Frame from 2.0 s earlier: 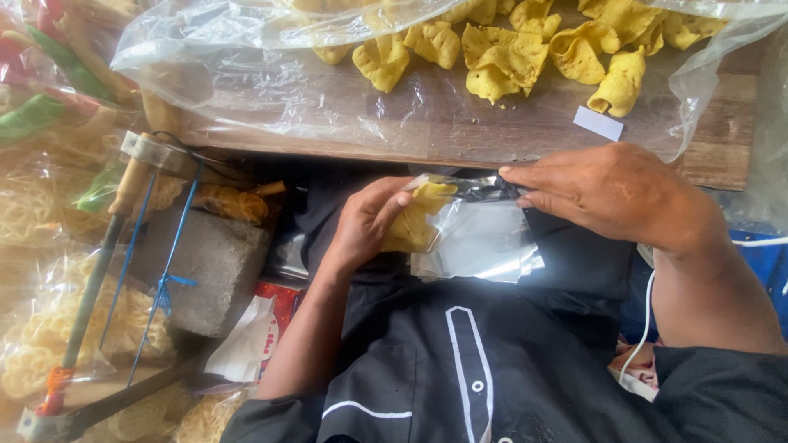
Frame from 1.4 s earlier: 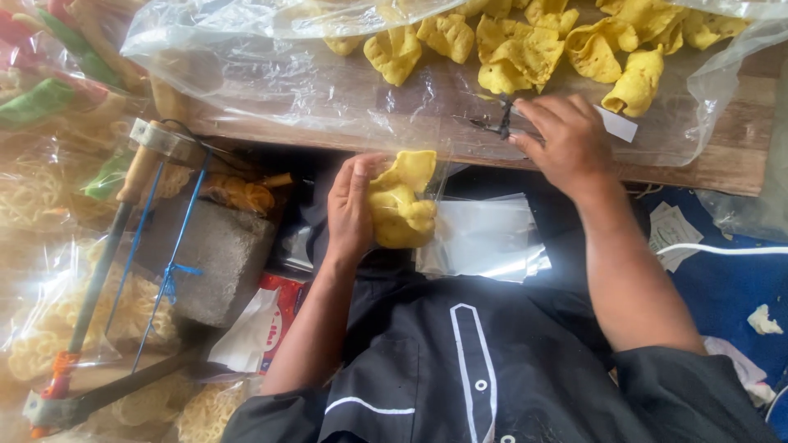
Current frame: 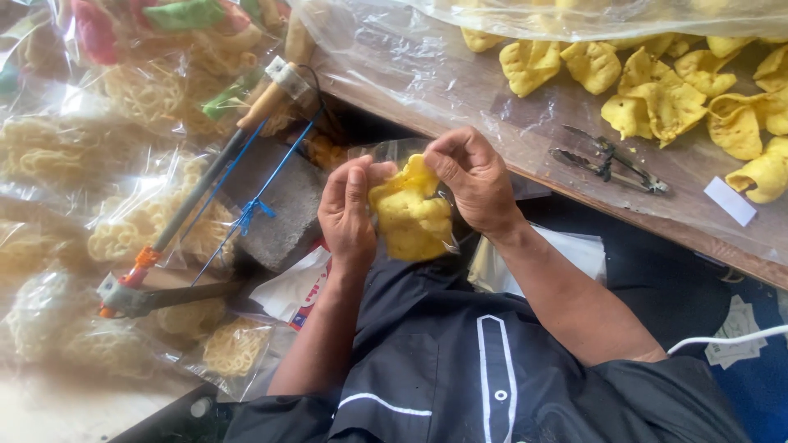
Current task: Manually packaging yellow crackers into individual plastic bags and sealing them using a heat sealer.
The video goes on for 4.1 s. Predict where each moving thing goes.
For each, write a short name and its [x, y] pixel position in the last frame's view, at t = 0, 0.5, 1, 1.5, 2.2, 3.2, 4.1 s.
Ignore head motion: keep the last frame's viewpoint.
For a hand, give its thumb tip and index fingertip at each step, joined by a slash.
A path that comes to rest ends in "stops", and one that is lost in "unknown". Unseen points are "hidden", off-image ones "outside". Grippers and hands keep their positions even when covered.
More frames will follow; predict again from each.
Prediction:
clear bag of yellow crackers: [411, 209] [362, 203] [361, 216] [327, 206] [274, 215] [229, 236] [218, 221]
left hand: [352, 172]/[366, 156] [294, 182]/[306, 169] [285, 189]/[301, 175] [265, 209]/[273, 204] [238, 239]/[214, 221] [165, 261]/[152, 257] [136, 254]/[127, 260]
right hand: [423, 156]/[430, 148] [386, 133]/[391, 128] [385, 134]/[383, 142] [356, 134]/[359, 143] [300, 177]/[291, 165] [210, 183]/[197, 168] [192, 151]/[205, 143]

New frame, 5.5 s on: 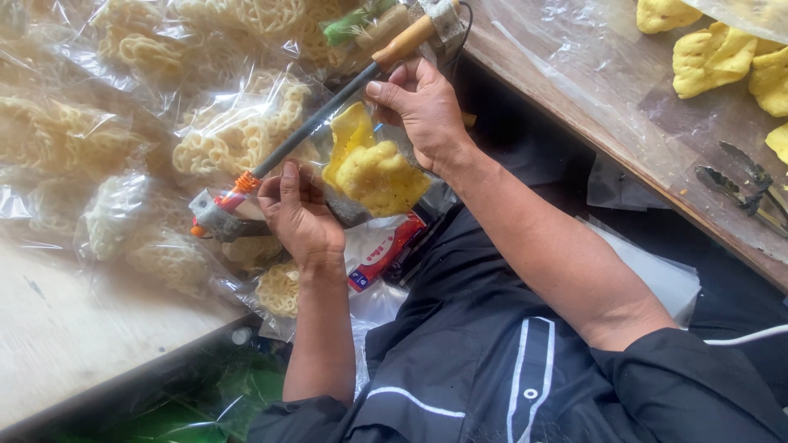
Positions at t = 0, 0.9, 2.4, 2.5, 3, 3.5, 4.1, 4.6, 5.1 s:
clear bag of yellow crackers: [374, 166] [630, 253] hidden hidden hidden hidden hidden hidden hidden
left hand: [288, 173]/[278, 179] [619, 224]/[623, 211] [561, 299]/[574, 262] [551, 301]/[565, 266] [515, 327]/[528, 296] [563, 359]/[588, 316] outside outside outside
right hand: [375, 89]/[394, 86] [630, 219]/[632, 200] outside outside outside outside outside outside outside

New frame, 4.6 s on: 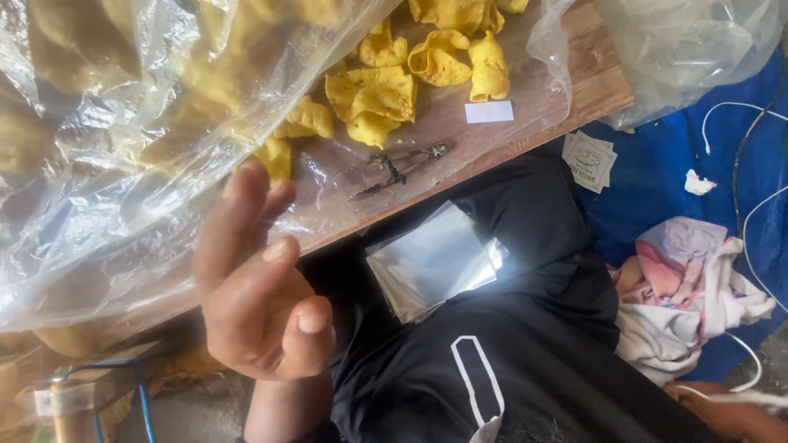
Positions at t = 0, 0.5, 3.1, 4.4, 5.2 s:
small metal tongs: [394, 171] [394, 171] [394, 171] [387, 184] [372, 153]
left hand: [314, 314]/[294, 243] [310, 308]/[298, 258] [362, 265]/[362, 257] [439, 236]/[423, 219] [423, 240]/[414, 230]
right hand: [706, 401]/[700, 406] [715, 367]/[710, 365] [712, 327]/[706, 334] [402, 194]/[402, 170] [383, 177]/[382, 144]

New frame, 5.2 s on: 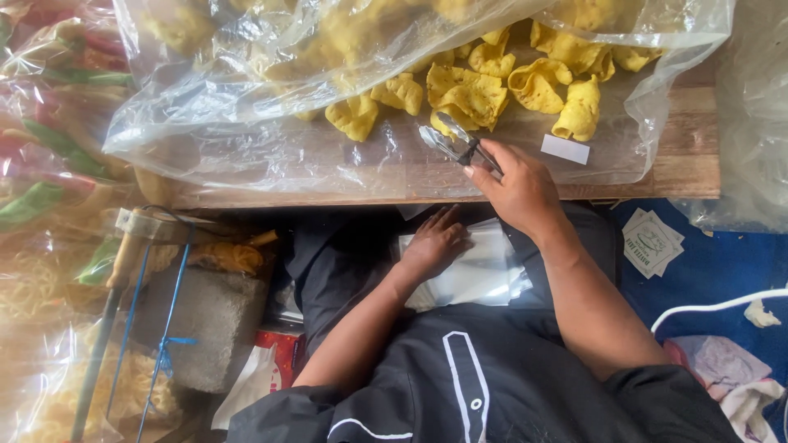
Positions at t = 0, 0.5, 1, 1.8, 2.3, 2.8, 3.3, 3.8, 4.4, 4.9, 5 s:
small metal tongs: [465, 148] [449, 132] [471, 168] [521, 234] [490, 261] [479, 222] [495, 221] [463, 219] [473, 224] [532, 155] [532, 127]
small clear plastic bag: [474, 268] [474, 268] [449, 266] [370, 220] [402, 237] [415, 230] hidden hidden [403, 217] [381, 248] [388, 254]
curled yellow cracker: [398, 92] [398, 92] [424, 128] [442, 193] [430, 220] [432, 217] [434, 216] [427, 217] [439, 220] [488, 128] [477, 102]
left hand: [471, 248]/[466, 237] [462, 256]/[455, 249] [406, 254]/[412, 253] [367, 226]/[361, 214] [402, 246]/[387, 219] [409, 245]/[405, 225] [424, 220]/[421, 204] [419, 214]/[414, 206] [401, 230]/[395, 231] [371, 279]/[373, 255] [372, 269]/[378, 255]
right hand: [465, 171]/[478, 143] [456, 154]/[459, 133] [482, 187]/[484, 164] [549, 258]/[544, 221] [525, 278]/[511, 247] [507, 236]/[498, 211] [512, 240]/[519, 221] [477, 230]/[482, 213] [496, 242]/[492, 225] [553, 173]/[555, 149] [544, 138]/[548, 112]

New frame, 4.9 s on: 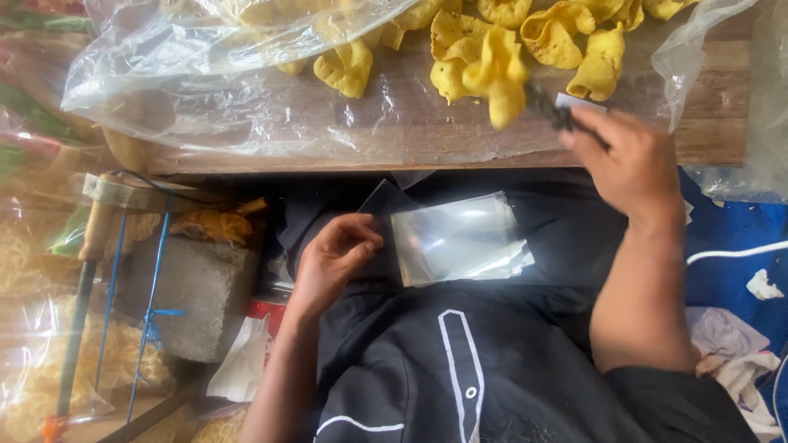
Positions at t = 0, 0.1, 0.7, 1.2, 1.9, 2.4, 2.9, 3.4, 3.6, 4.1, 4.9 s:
small metal tongs: [552, 111] [550, 80] [541, 119] [549, 96] [548, 88] [528, 68] [562, 44] [596, 116] [560, 135] [541, 156] [505, 199]
small clear plastic bag: [382, 215] [389, 221] [365, 219] [355, 265] [355, 267] [360, 265] [355, 232] [381, 185] [390, 190] [384, 203] [427, 229]
curled yellow cracker: [502, 80] [490, 51] [421, 68] stops
large flat yellow cracker: [461, 39] [461, 39] [461, 39] hidden hidden hidden [510, 9] [516, 86] [485, 114] [459, 147] [444, 216]
left hand: [371, 248]/[372, 224] [371, 238]/[378, 224] [345, 236]/[342, 233] [336, 274]/[338, 253] [334, 261]/[341, 255] [339, 259]/[348, 254] [337, 232]/[349, 235] [375, 188]/[373, 185] [384, 192]/[382, 186] [378, 200]/[378, 194] [404, 221]/[417, 206]
right hand: [567, 134]/[570, 108] [558, 96]/[564, 67] [553, 134]/[560, 95] [562, 114]/[571, 76] [553, 108]/[567, 75] [547, 89]/[543, 87] [576, 70]/[588, 44] [612, 155]/[610, 125] [585, 172]/[585, 140] [560, 191]/[567, 154] [538, 225]/[522, 185]

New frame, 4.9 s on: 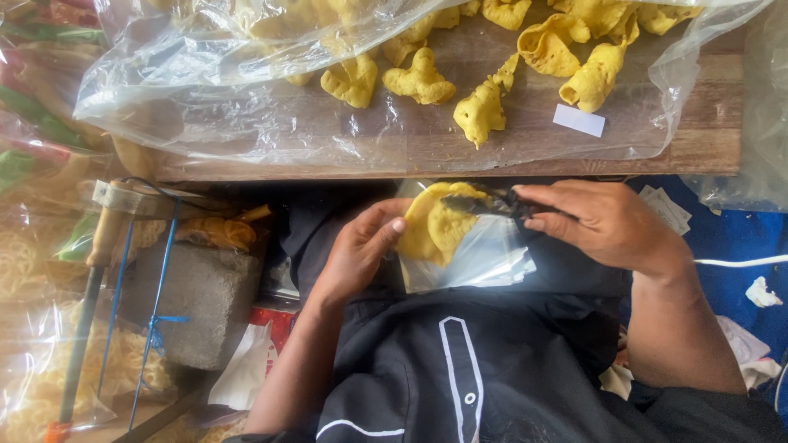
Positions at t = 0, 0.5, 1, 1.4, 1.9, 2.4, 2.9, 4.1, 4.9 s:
small metal tongs: [502, 204] [509, 207] [479, 234] [520, 171] [520, 124] [532, 144] [494, 147] [544, 109] [547, 150]
small clear plastic bag: [425, 234] [424, 241] [396, 265] [391, 269] [390, 235] [404, 217] [417, 206] [421, 219] [437, 217]
large flat yellow cracker: [440, 221] [424, 236] [392, 274] [390, 276] [390, 244] [403, 215] [417, 215] [422, 214] [434, 224]
small cupped yellow cracker: [479, 112] [479, 112] [479, 112] [479, 112] [485, 77] [445, 151] [439, 149] [489, 107] [473, 145]
left hand: [402, 226]/[415, 210] [401, 224]/[413, 216] [373, 232]/[383, 225] [344, 260]/[363, 237] [396, 264]/[368, 203] [416, 233]/[398, 186] [417, 227]/[403, 188] [420, 236]/[411, 190] [424, 250]/[415, 189]
right hand: [534, 230]/[518, 190] [539, 233]/[520, 191] [503, 244]/[487, 211] [541, 191]/[534, 185] [536, 148]/[531, 149] [539, 165]/[547, 148] [510, 165]/[515, 141] [550, 129]/[555, 96] [547, 155]/[556, 121]

